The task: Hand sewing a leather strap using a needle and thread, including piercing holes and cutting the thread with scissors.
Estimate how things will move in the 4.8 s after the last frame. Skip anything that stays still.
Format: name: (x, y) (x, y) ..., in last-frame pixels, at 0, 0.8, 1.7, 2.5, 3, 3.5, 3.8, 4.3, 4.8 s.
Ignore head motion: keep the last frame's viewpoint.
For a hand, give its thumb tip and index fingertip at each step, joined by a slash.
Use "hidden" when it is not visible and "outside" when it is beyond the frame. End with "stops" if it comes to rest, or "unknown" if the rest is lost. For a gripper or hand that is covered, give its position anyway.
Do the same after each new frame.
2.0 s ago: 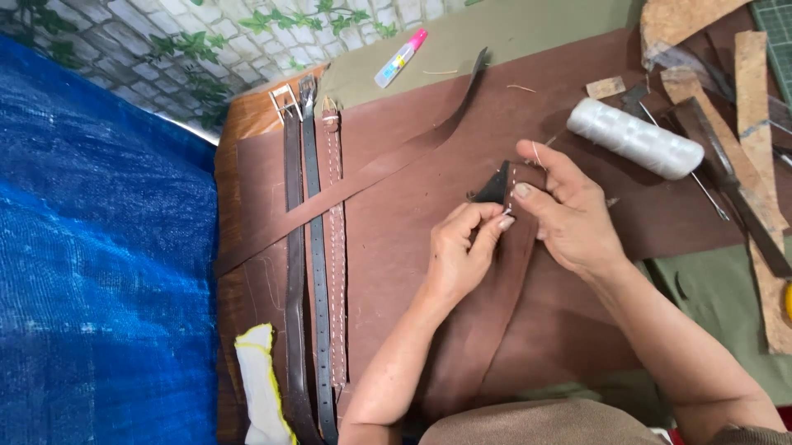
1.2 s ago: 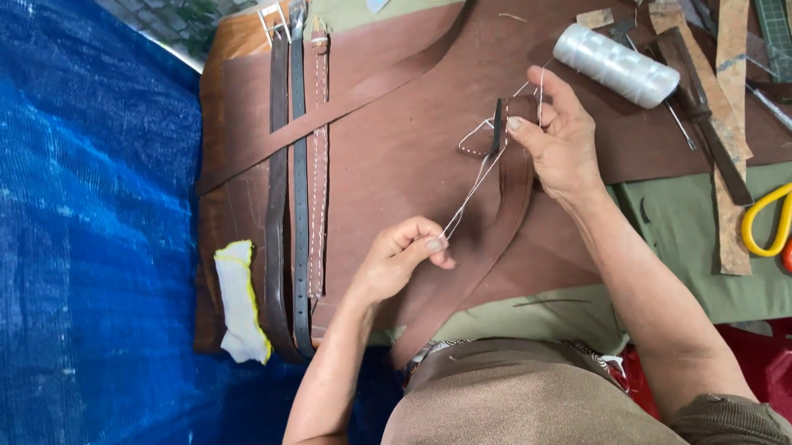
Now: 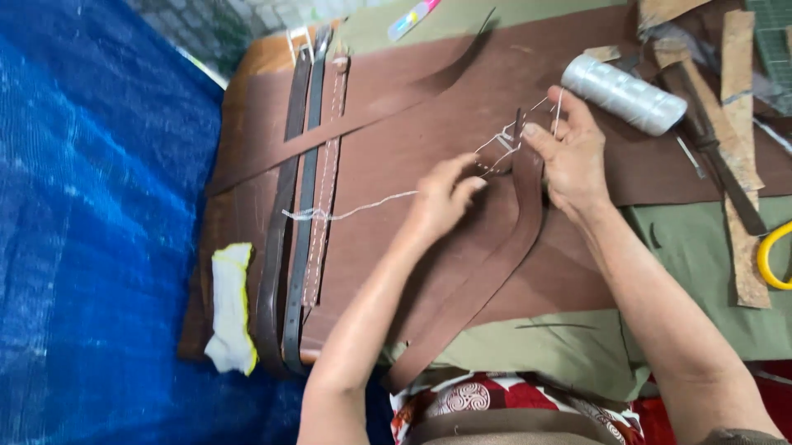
brown leather strap with partial white stitching: (528, 216) (542, 218) (490, 230) (502, 228) (526, 216) (542, 226) (539, 223) (509, 230) (471, 215)
white sewing thread: (390, 198) (417, 183) (499, 178) (505, 204) (484, 153) (391, 196) (397, 190) (494, 180) (471, 182)
left hand: (476, 183)/(475, 161) (291, 230)/(295, 233) (411, 142)/(414, 150) (449, 154)/(452, 157) (447, 171)/(451, 162) (264, 228)/(271, 231) (328, 173)/(323, 166) (421, 144)/(422, 155) (385, 140)/(388, 155)
right hand: (525, 127)/(553, 91) (540, 117)/(573, 77) (537, 145)/(532, 152) (515, 154)/(513, 134) (550, 130)/(549, 136) (529, 140)/(527, 143) (518, 151)/(518, 157) (510, 164)/(508, 159) (514, 190)/(518, 195)

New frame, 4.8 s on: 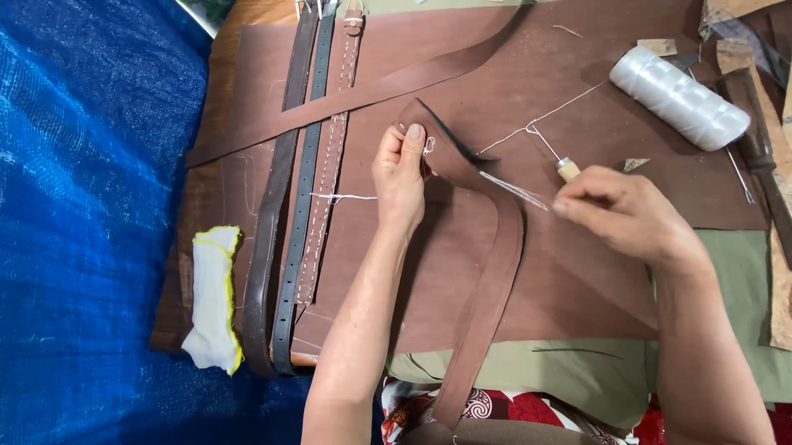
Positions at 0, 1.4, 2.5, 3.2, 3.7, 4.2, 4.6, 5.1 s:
brown leather strap with partial white stitching: (509, 229) (517, 234) (561, 228) (552, 238) (535, 238) (549, 238) (550, 242) (555, 233)
white sewing thread: (514, 189) (564, 234) (523, 141) (475, 169) (465, 165) (507, 168) (498, 163) (505, 152)
left hand: (416, 128)/(417, 146) (434, 134)/(434, 155) (445, 150)/(440, 170) (437, 145)/(436, 128) (526, 191)/(526, 175) (472, 185)/(475, 179) (446, 179)/(449, 178) (453, 176)/(458, 178)
right hand: (565, 206)/(568, 212) (697, 220)/(656, 198) (615, 132)/(625, 159) (598, 145)/(604, 168) (554, 167)/(553, 177) (597, 146)/(590, 151) (602, 140)/(597, 145) (605, 146)/(625, 122)

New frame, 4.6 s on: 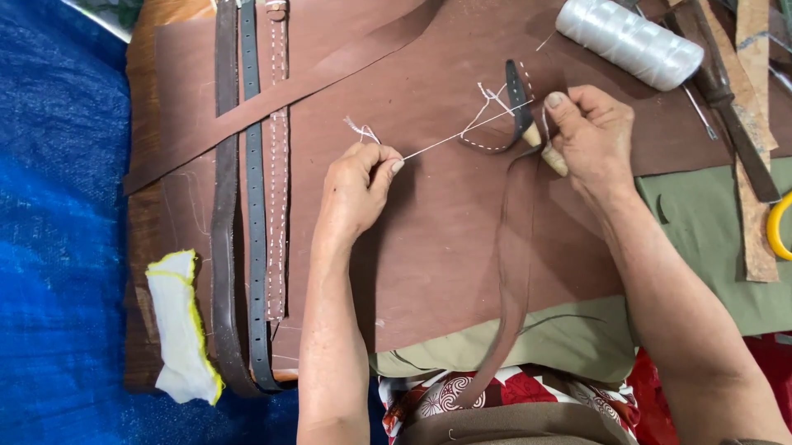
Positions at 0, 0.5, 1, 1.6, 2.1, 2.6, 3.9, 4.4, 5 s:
white sewing thread: (445, 140) (450, 127) (446, 129) (454, 124) (451, 132) (453, 130) (459, 126) stops
scissors with yellow and orange handles: (780, 226) (780, 226) (780, 226) outside (760, 263) (502, 235) hidden hidden hidden
left hand: (397, 165)/(399, 163) (403, 160)/(409, 162) (406, 159)/(410, 159) (408, 163)/(411, 161) (411, 172)/(415, 167) (411, 164)/(414, 160) outside (247, 430)/(254, 433) (424, 201)/(432, 199)
right hand: (552, 96)/(547, 103) (554, 104)/(571, 74) outside (789, 217)/outside (667, 273)/(712, 186) (505, 249)/(485, 229) unknown

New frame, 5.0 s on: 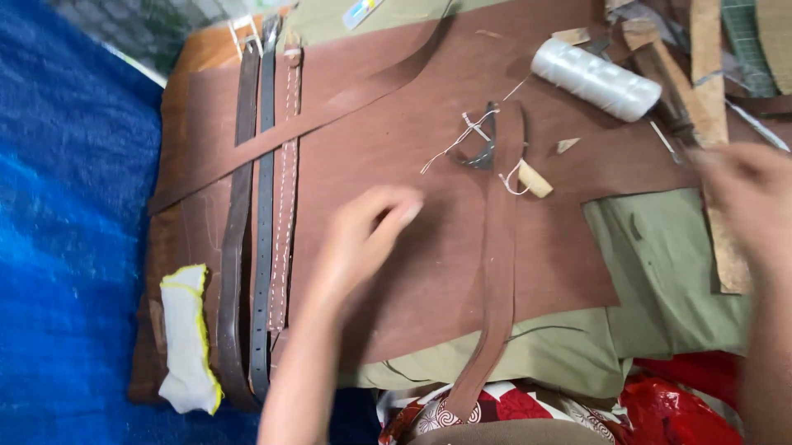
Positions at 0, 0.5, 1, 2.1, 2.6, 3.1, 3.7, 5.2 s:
brown leather strap with partial white stitching: (500, 235) (499, 232) (484, 233) (498, 260) (497, 260) (498, 247) (490, 242) (498, 256)
white sewing thread: (448, 148) (448, 148) (437, 155) (453, 215) (459, 227) (476, 155) (547, 122) (545, 147)
left hand: (410, 209)/(418, 208) (463, 177)/(468, 170) (448, 173)/(449, 161) (442, 183)/(448, 178) (446, 180)/(452, 173) (418, 172)/(425, 167) (400, 165)/(403, 162) (427, 170)/(448, 171)
right hand: (693, 154)/(695, 157) (505, 149)/(510, 136) (477, 188)/(474, 177) (463, 189)/(461, 192) (464, 183)/(461, 189) (516, 149)/(507, 145) (685, 74)/(691, 83) (471, 174)/(466, 177)

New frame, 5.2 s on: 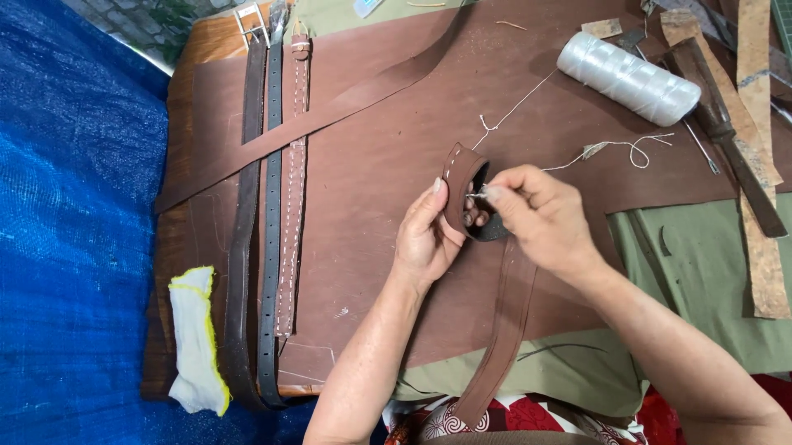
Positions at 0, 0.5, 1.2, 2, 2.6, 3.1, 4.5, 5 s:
white sewing thread: (575, 159) (574, 158) (575, 159) (576, 158) (518, 178) (579, 166) (493, 181) (538, 156)
left hand: (443, 181)/(467, 182) (443, 185)/(464, 194) (445, 189)/(468, 196) (450, 190)/(472, 196) (401, 174)/(415, 180) (449, 193)/(462, 198) (395, 166)/(406, 175) (405, 171)/(421, 188)
right hand: (492, 189)/(486, 191) (501, 189)/(497, 203) (498, 193)/(489, 187) (509, 205)/(502, 202) (557, 182)/(548, 184) (492, 215)/(479, 188) (530, 187)/(511, 181) (587, 150)/(583, 117)

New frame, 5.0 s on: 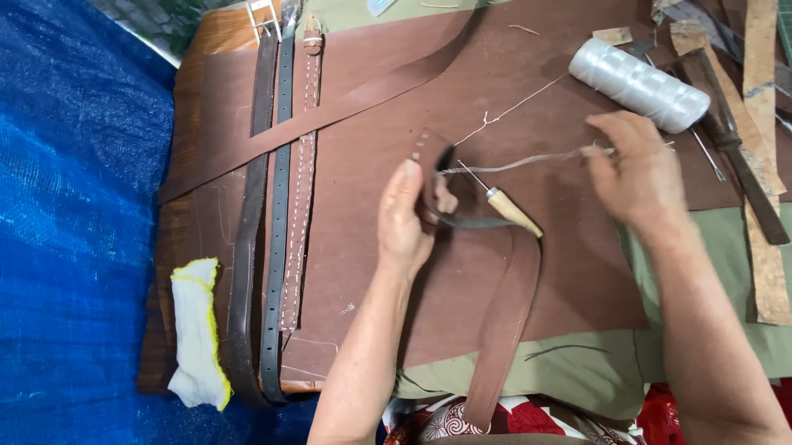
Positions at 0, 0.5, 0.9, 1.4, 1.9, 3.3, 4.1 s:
brown leather strap with partial white stitching: (523, 260) (519, 278) (518, 274) (518, 274) (517, 264) (518, 262) (518, 276)
white sewing thread: (544, 157) (579, 173) (579, 170) (579, 168) (498, 175) hidden (621, 157)
left hand: (415, 167)/(430, 184) (450, 184)/(462, 197) (447, 181)/(460, 194) (448, 178)/(461, 194) (403, 160)/(411, 181) (405, 167)/(418, 171) (452, 178)/(488, 185)
right hand: (593, 152)/(591, 119) (489, 203)/(481, 192) (493, 206)/(486, 203) (489, 204)/(480, 198) (522, 175)/(515, 161) unknown

